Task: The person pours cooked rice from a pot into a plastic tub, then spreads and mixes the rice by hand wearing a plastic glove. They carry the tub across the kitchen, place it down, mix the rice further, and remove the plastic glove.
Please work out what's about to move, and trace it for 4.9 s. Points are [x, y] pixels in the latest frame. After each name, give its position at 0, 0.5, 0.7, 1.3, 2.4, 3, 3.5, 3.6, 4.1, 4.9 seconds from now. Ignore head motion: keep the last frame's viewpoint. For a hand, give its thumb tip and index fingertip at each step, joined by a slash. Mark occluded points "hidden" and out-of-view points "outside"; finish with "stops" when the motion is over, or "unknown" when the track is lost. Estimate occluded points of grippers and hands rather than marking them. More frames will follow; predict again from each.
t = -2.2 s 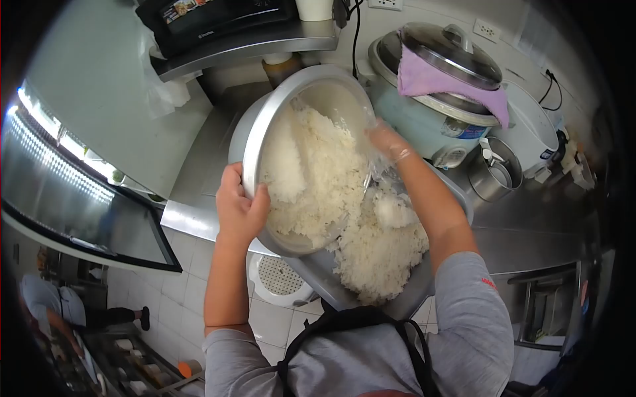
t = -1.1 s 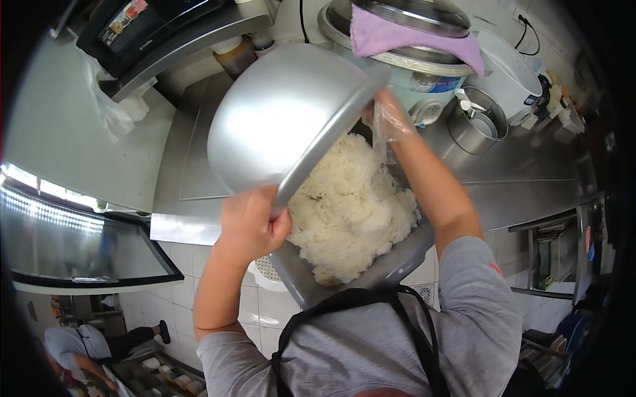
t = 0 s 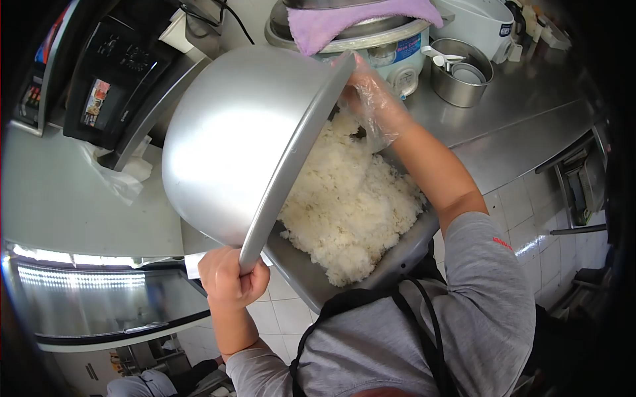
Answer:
silver metal rice pot: [254, 149] [245, 145] [245, 142] [188, 170] [171, 238] [169, 235] [169, 242] [168, 241] [166, 248] [193, 246]
cooked white rice: [346, 200] [346, 200] [346, 200] [346, 200] [346, 200] [346, 200] [346, 200] [346, 200] [346, 200] [313, 203]
left hand: [251, 250]/[245, 254] [242, 259]/[235, 260] [237, 271]/[230, 277] [182, 299]/[156, 296] [179, 319]/[163, 317] [179, 317]/[160, 310] [175, 318]/[157, 309] [175, 317]/[157, 309] [171, 316]/[155, 310] [171, 297]/[166, 293]
right hand: [335, 66]/[341, 62] [336, 61]/[341, 57] [343, 57]/[345, 44] [215, 61]/[209, 39] [266, 237]/[258, 228] [143, 214]/[141, 200] [164, 230]/[166, 222] [177, 238]/[179, 232] [220, 207]/[212, 200] [296, 226]/[299, 217]

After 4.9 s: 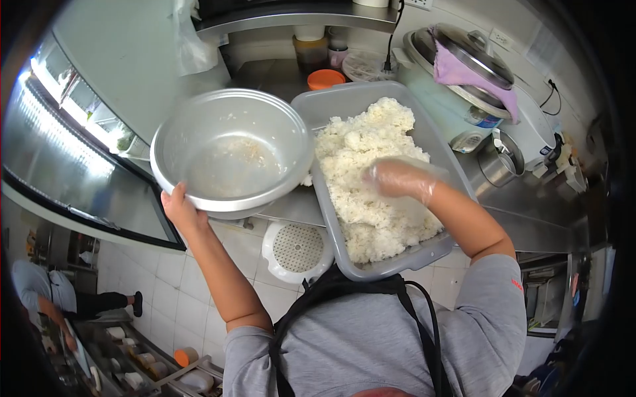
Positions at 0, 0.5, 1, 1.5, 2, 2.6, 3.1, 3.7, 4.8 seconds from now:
silver metal rice pot: [233, 152] [230, 141] stops
grey plastic tub: [382, 181] [382, 181] [382, 181] [382, 181] [382, 181] [382, 181] [382, 181] [383, 175] [431, 196]
cooked white rice: [374, 181] [368, 175] [369, 174] [372, 175] [372, 175] [372, 175] [372, 175] [375, 174] [420, 199]
left hand: [181, 185]/[174, 178] [201, 182]/[197, 183] [317, 203]/[304, 189] [289, 148]/[293, 148] [305, 202]/[302, 195] [300, 175]/[297, 175] [288, 212]/[282, 199] [305, 184]/[301, 182] [428, 234]/[424, 214]
right hand: [373, 185]/[373, 181] [387, 183]/[373, 169] [394, 162]/[399, 144] [413, 196]/[417, 178] [411, 194]/[413, 182] [412, 195]/[415, 182] [411, 194]/[413, 182] [404, 233]/[395, 209] [475, 195]/[474, 185]

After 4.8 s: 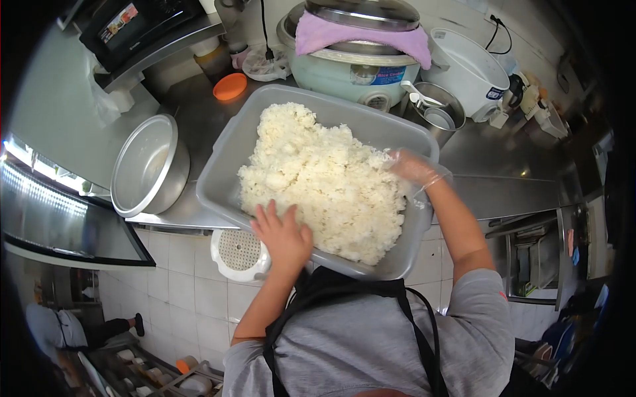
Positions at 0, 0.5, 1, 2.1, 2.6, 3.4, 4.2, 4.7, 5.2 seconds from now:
grey plastic tub: [320, 181] [336, 181] [339, 189] [344, 197] [331, 196] [327, 189] [333, 185] stops
left hand: [301, 227]/[292, 206] [248, 147]/[234, 124] [259, 120]/[252, 109] [271, 117]/[273, 106] [272, 118]/[272, 106] [271, 118]/[273, 108] [260, 123]/[260, 115] stops
right hand: [386, 167]/[388, 156] [349, 130]/[360, 125] [307, 142]/[314, 125] [309, 219]/[316, 191] [309, 176]/[313, 160] [344, 199]/[351, 196] [389, 158]/[394, 161] [345, 160]/[357, 159] [354, 193]/[351, 159]

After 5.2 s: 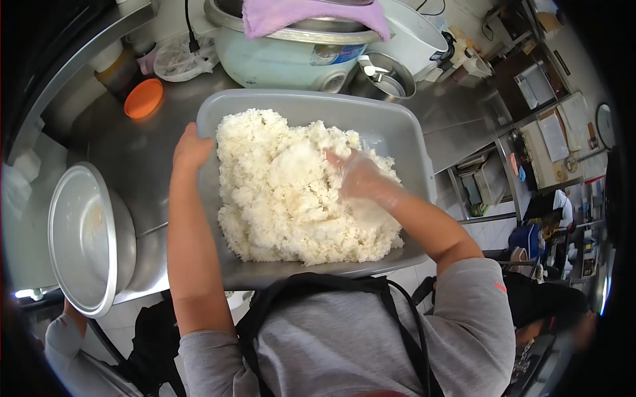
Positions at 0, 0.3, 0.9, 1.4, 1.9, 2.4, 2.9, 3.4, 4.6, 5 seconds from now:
cooked white rice: [304, 191] [303, 190] [305, 188] [301, 187] [305, 185] [303, 185] [302, 185] [306, 186] [318, 183] [321, 185]
right hand: [342, 189]/[328, 154] [338, 154]/[333, 143] [357, 187]/[352, 139] [345, 158]/[337, 139] [357, 137]/[359, 136] [353, 172]/[349, 150] [358, 152]/[357, 144] [399, 220]/[380, 195] [398, 196]/[384, 174] [400, 194]/[394, 184]

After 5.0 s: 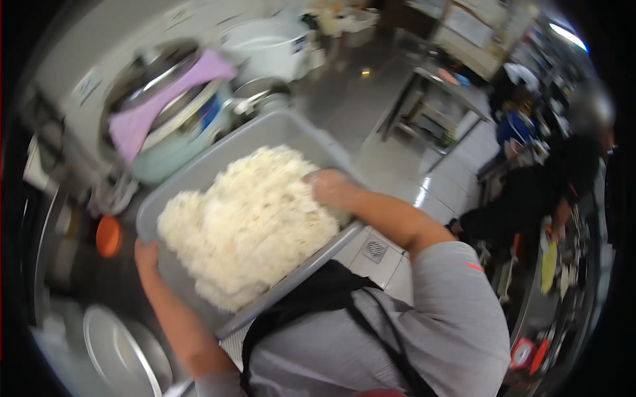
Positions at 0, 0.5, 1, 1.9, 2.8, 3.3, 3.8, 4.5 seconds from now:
cooked white rice: [246, 226] [244, 231] [247, 230] [226, 233] [234, 232] [252, 220] [246, 235] [254, 232]
left hand: [154, 243]/[148, 233] [154, 240]/[147, 234] [155, 242]/[148, 236] [155, 235]/[144, 230] [156, 233]/[152, 223] [150, 236]/[145, 225] [156, 228]/[153, 214] [159, 234]/[153, 228]
right hand: [318, 190]/[309, 185] [298, 204]/[273, 204] [277, 153]/[281, 149] [241, 232]/[231, 207] [302, 256]/[280, 238] [290, 209]/[280, 191] [297, 214]/[290, 192] [300, 169]/[293, 177]

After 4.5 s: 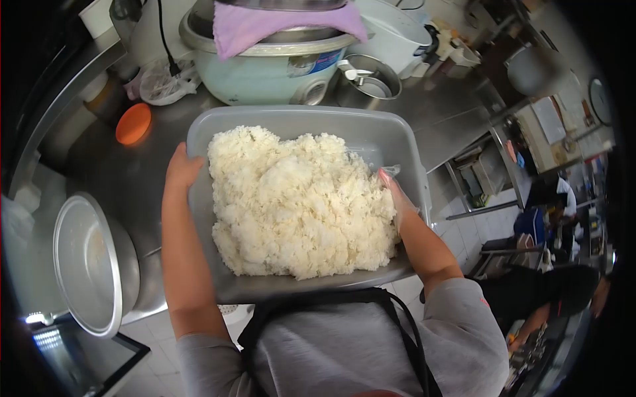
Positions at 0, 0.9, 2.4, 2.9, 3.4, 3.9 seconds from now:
cooked white rice: [300, 204] [289, 205] [312, 208] [309, 215] [314, 227] [330, 238]
left hand: [199, 160]/[193, 149] [199, 159]/[191, 147] [196, 154]/[196, 137] [202, 148]/[205, 132] [209, 143]/[213, 124] [200, 153]/[198, 138]
right hand: [382, 170]/[366, 172] [354, 246]/[338, 224] [364, 181]/[364, 163] [356, 201]/[369, 187] [378, 201]/[383, 186] [375, 273]/[389, 241]

